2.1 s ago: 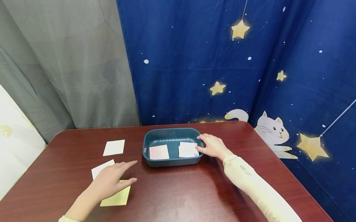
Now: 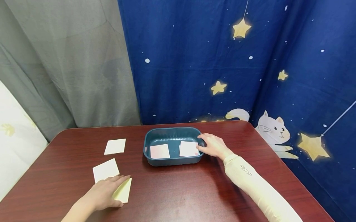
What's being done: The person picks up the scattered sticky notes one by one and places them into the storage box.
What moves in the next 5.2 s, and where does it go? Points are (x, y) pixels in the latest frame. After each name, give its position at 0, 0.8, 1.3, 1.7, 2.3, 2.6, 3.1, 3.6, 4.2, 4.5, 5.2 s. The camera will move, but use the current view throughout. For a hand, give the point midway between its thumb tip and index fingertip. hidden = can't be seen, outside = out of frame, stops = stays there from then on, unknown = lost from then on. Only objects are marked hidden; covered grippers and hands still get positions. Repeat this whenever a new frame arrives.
yellow sticky note pad: (116, 190) (116, 190) (116, 191) (116, 191) (117, 187) (118, 184) (129, 170) (141, 161) (148, 153) (151, 151) (152, 148)
left hand: (122, 192) (125, 190) (126, 189) (126, 188) (126, 184) (127, 181) (138, 166) (149, 157) (155, 150) (157, 148) (159, 146)

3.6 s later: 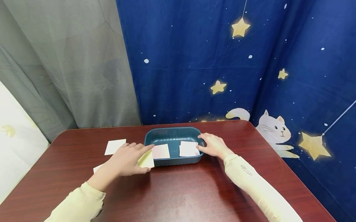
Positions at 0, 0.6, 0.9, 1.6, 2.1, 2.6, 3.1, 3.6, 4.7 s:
yellow sticky note pad: (140, 161) (147, 153) (150, 151) (152, 148) (155, 147) (160, 147) (159, 150) stops
left hand: (148, 157) (154, 150) (157, 148) (158, 146) (162, 145) (166, 146) (164, 149) (163, 151) (163, 152)

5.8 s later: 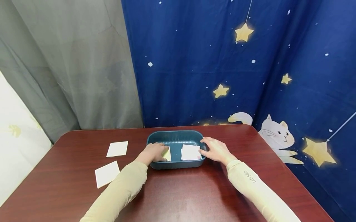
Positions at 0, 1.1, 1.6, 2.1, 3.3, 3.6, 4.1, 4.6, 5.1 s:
left hand: (165, 155) (166, 147) (162, 147) (153, 147) (136, 155) (132, 156) (126, 161) (120, 165) (117, 168)

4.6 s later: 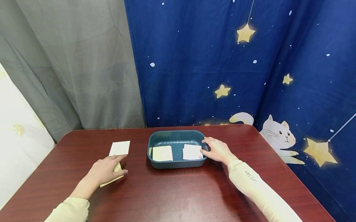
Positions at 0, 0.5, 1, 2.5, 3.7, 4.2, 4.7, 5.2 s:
left hand: (123, 164) (119, 167) (116, 170) (116, 172) (118, 174) (110, 178) (110, 181) (111, 176)

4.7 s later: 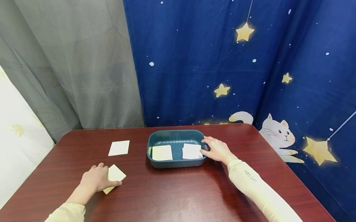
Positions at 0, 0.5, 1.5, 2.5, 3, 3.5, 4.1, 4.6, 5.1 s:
pale yellow sticky note pad: (111, 178) (112, 176) (117, 168) (138, 146) (147, 142) (152, 141) (159, 143) (160, 146) (161, 148)
left hand: (110, 180) (111, 176) (117, 165) (137, 143) (147, 138) (154, 138) (160, 140) (161, 143) (161, 146)

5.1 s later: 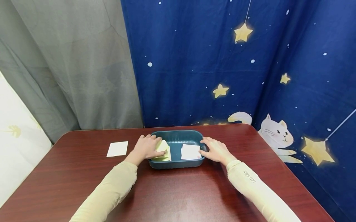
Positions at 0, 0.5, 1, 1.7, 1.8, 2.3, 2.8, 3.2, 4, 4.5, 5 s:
left hand: (160, 146) (160, 151) (161, 153) (161, 153) (161, 153) (162, 150) (155, 141) (145, 137) (125, 136) (118, 140) (117, 143)

